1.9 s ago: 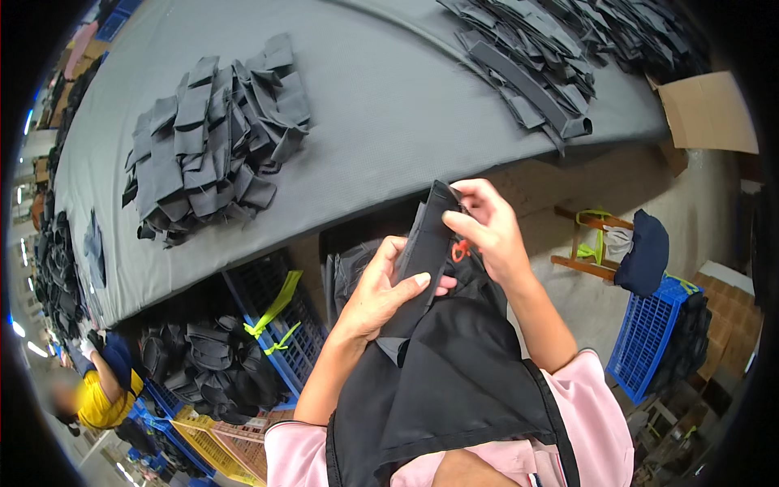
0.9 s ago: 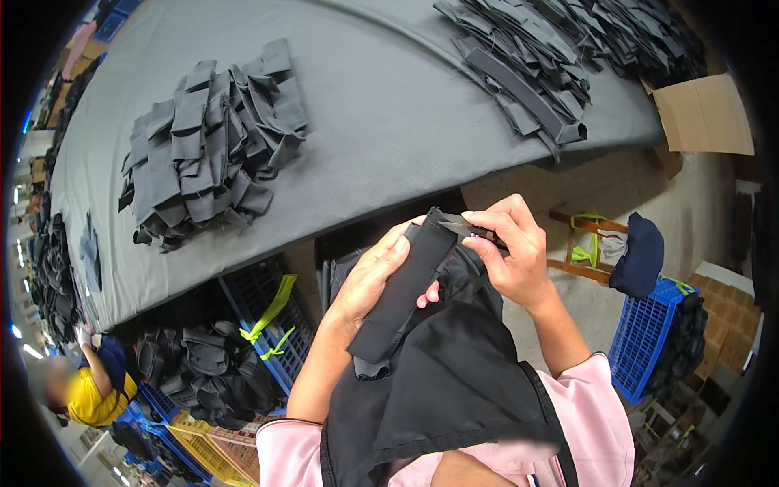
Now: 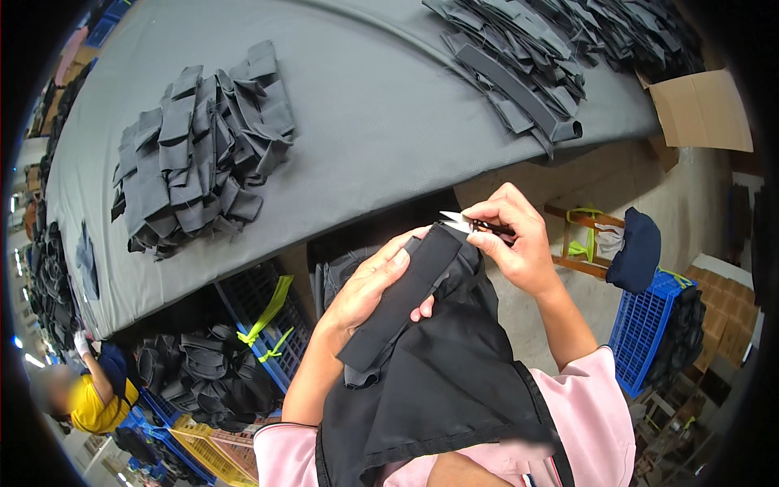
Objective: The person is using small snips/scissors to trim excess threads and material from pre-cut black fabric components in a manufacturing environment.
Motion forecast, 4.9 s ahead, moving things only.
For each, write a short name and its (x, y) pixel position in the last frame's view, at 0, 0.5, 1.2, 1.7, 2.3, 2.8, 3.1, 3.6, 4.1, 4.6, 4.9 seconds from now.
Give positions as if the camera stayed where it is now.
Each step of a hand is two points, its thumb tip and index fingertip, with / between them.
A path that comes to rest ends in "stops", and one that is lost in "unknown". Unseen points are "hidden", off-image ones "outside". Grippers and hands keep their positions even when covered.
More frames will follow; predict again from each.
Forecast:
dark gray fabric strip with loop: (400, 298) (403, 297) (403, 299) (425, 248) (426, 254) (429, 254) (426, 269) (429, 254) (433, 252) (423, 274) (398, 262)
thread snips with orange loop: (477, 225) (467, 237) (467, 231) (501, 214) (484, 230) (493, 236) (487, 246) (491, 244) (483, 252) (476, 205) (461, 215)
left hand: (406, 249)/(432, 231) (408, 252)/(434, 233) (427, 278)/(431, 250) (426, 269)/(426, 234) (429, 278)/(430, 240) (428, 275)/(430, 242) (433, 281)/(437, 250) (426, 271)/(425, 238) (423, 268)/(423, 234) (398, 296)/(373, 208) (412, 256)/(407, 234)
right hand: (471, 238)/(471, 217) (469, 236)/(463, 230) (445, 246)/(450, 238) (473, 220)/(460, 221) (471, 251)/(449, 238) (465, 247)/(454, 230) (453, 255)/(455, 243) (472, 250)/(485, 224) (475, 252)/(483, 234) (450, 214)/(452, 219) (447, 224)/(454, 200)

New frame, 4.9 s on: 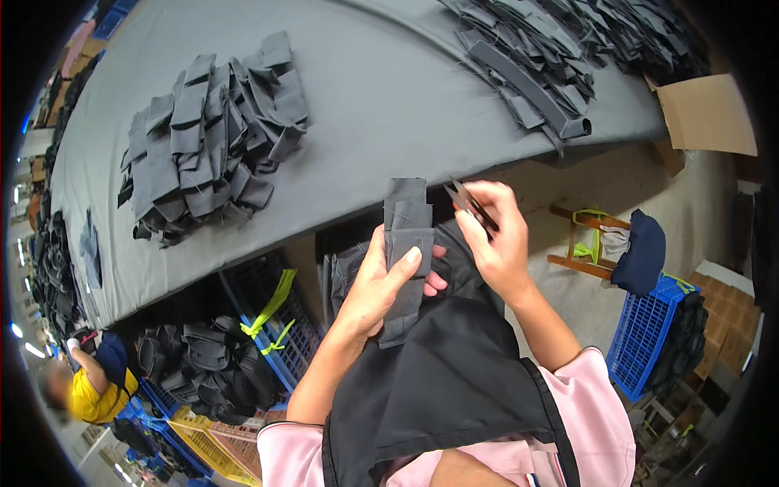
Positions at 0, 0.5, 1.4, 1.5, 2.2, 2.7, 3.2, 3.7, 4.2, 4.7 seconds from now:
dark gray fabric strip with loop: (409, 252) (409, 254) (411, 252) (412, 252) (413, 252) (416, 254) (414, 258) (412, 268) (416, 271) (399, 247)
thread snips with orange loop: (472, 207) (447, 245) (430, 245) (431, 246) (432, 245) (456, 255) (440, 268) (438, 265) (435, 266) (446, 268)
left hand: (423, 246)/(417, 225) (409, 243)/(408, 229) (421, 251)/(415, 233) (422, 252)/(416, 234) (424, 254)/(415, 233) (424, 258)/(418, 236) (420, 267)/(411, 236) (421, 278)/(428, 251) (426, 283)/(432, 255) (403, 258)/(402, 218)
right hand: (458, 216)/(465, 191) (447, 251)/(448, 231) (439, 254)/(435, 232) (434, 255)/(435, 232) (431, 252)/(432, 232) (430, 257)/(446, 251) (443, 268)/(427, 252) (450, 269)/(437, 246) (442, 277)/(428, 259) (453, 276)/(448, 253)

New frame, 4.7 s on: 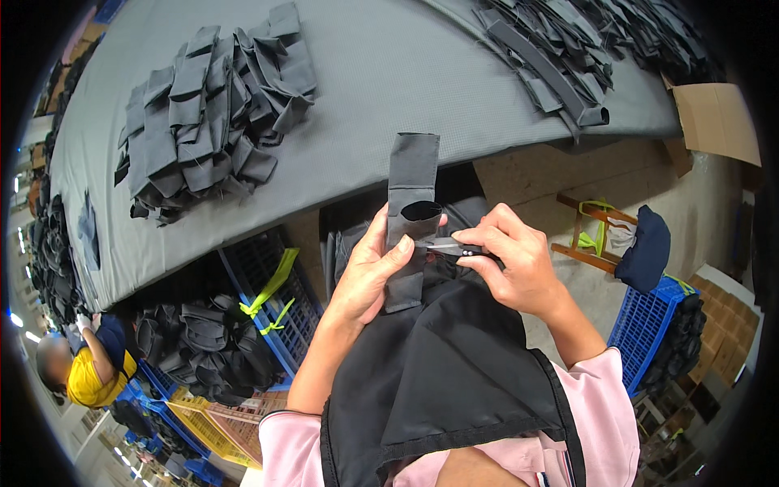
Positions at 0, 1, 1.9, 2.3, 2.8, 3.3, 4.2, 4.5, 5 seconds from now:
thread snips with orange loop: (460, 250) (449, 244) (457, 245) (448, 242) (452, 239) (490, 237) (478, 215) (477, 215) (474, 221)
left hand: (416, 237)/(415, 195) (407, 223)/(414, 195) (412, 223)/(410, 191) (410, 221)/(410, 194) (410, 216)/(409, 189) (414, 221)/(417, 202) (425, 233)/(425, 209) (425, 236)/(424, 209) (425, 243)/(427, 223)
right hand: (466, 258)/(463, 234) (450, 254)/(454, 234) (456, 255)/(462, 236) (449, 254)/(455, 235) (453, 247)/(458, 230) (481, 253)/(483, 228) (480, 224)/(484, 201) (480, 224)/(482, 203) (475, 231)/(476, 207)

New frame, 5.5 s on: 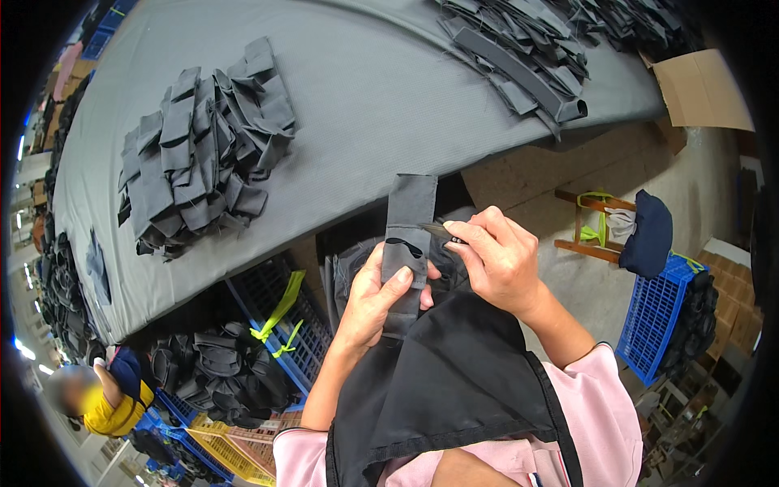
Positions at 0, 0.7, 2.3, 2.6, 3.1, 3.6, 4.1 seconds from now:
dark gray fabric strip with loop: (407, 253) (413, 251) (423, 250) (423, 249) (407, 247) (398, 246) (353, 211)
thread snips with orange loop: (450, 236) (464, 242) (437, 237) (455, 237) (439, 219) (453, 186) (439, 268)
left hand: (411, 268)/(415, 249) (415, 267)/(413, 235) (424, 275)/(419, 238) (424, 273)/(420, 237) (409, 258)/(417, 229) (393, 251)/(408, 238) (334, 192)/(352, 190)
right hand: (455, 245)/(456, 227) (460, 248)/(464, 227) (445, 250)/(435, 230) (447, 244)/(444, 222) (440, 227)/(435, 206) (448, 196)/(450, 174) (438, 279)/(431, 259)

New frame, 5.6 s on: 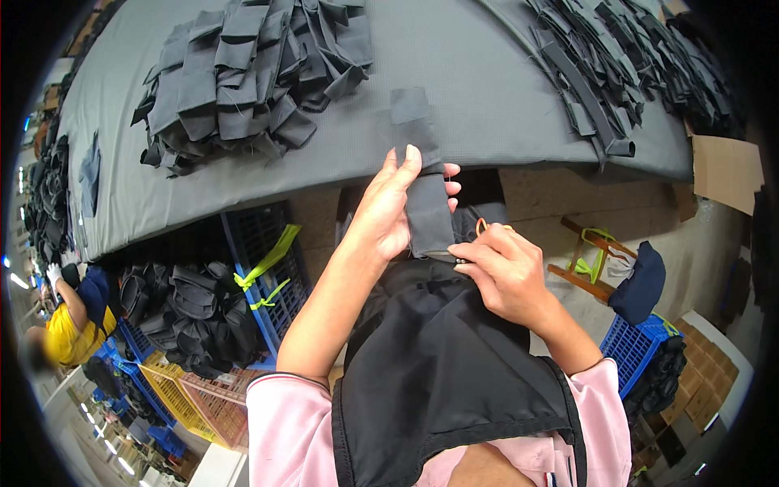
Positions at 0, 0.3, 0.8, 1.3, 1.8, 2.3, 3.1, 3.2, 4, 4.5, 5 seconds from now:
dark gray fabric strip with loop: (424, 180) (422, 171) (422, 167) (422, 169) (433, 183) (434, 186) (441, 186) (439, 187) (420, 268) (422, 274) (432, 233)
thread snips with orange loop: (455, 258) (486, 242) (443, 287) (480, 235) (474, 242) (473, 244) (458, 248) (457, 249) (458, 269) (484, 200) (434, 127)
left hand: (413, 143)/(431, 155) (419, 149)/(426, 148) (416, 135)/(420, 145) (413, 141)/(422, 152) (428, 156)/(435, 163) (430, 156)/(437, 164) (434, 165)/(447, 171) (433, 167)/(446, 173) (419, 294)/(405, 221) (424, 281)/(412, 243) (434, 240)/(407, 232)
right hand: (461, 268)/(460, 253) (482, 257)/(483, 224) (451, 269)/(447, 264) (472, 242)/(481, 215) (474, 251)/(479, 227) (474, 257)/(478, 234) (467, 258)/(471, 244) (463, 259)/(464, 245) (456, 262)/(442, 251) (453, 193)/(457, 200) (410, 139)/(409, 142)

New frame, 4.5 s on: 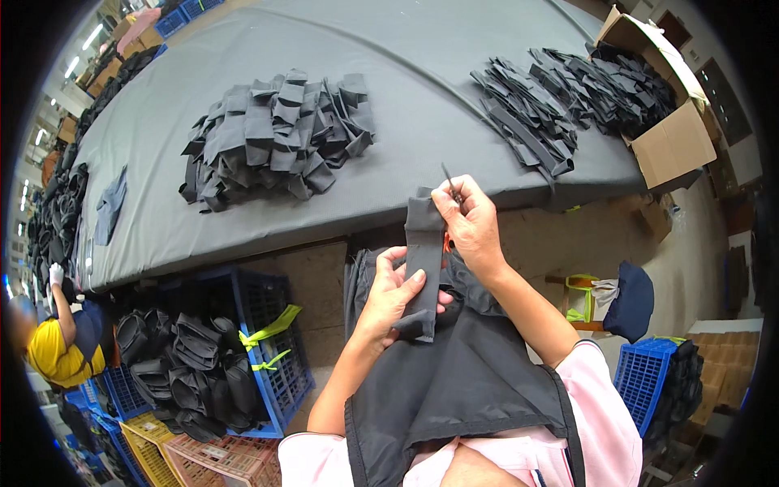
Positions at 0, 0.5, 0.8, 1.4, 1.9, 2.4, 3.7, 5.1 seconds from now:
dark gray fabric strip with loop: (422, 263) (426, 232) (397, 226) (370, 201) (386, 205) (379, 217) (406, 197) (408, 190)
thread snips with orange loop: (456, 195) (420, 165) (390, 172) (408, 191) (408, 192) (414, 190) (443, 183) (433, 197)
left hand: (425, 267)/(411, 250) (428, 234)/(408, 229) (394, 221)/(380, 220) (371, 205)/(364, 205) (388, 208)/(383, 201) (367, 188)/(376, 200) (405, 196)/(398, 209) (417, 209)/(408, 209)
right hand: (436, 193)/(439, 199) (405, 172)/(404, 177) (379, 179)/(376, 183) (405, 198)/(405, 184) (409, 197)/(411, 186) (408, 197)/(410, 190) (436, 190)/(441, 174) (434, 206)/(436, 186)

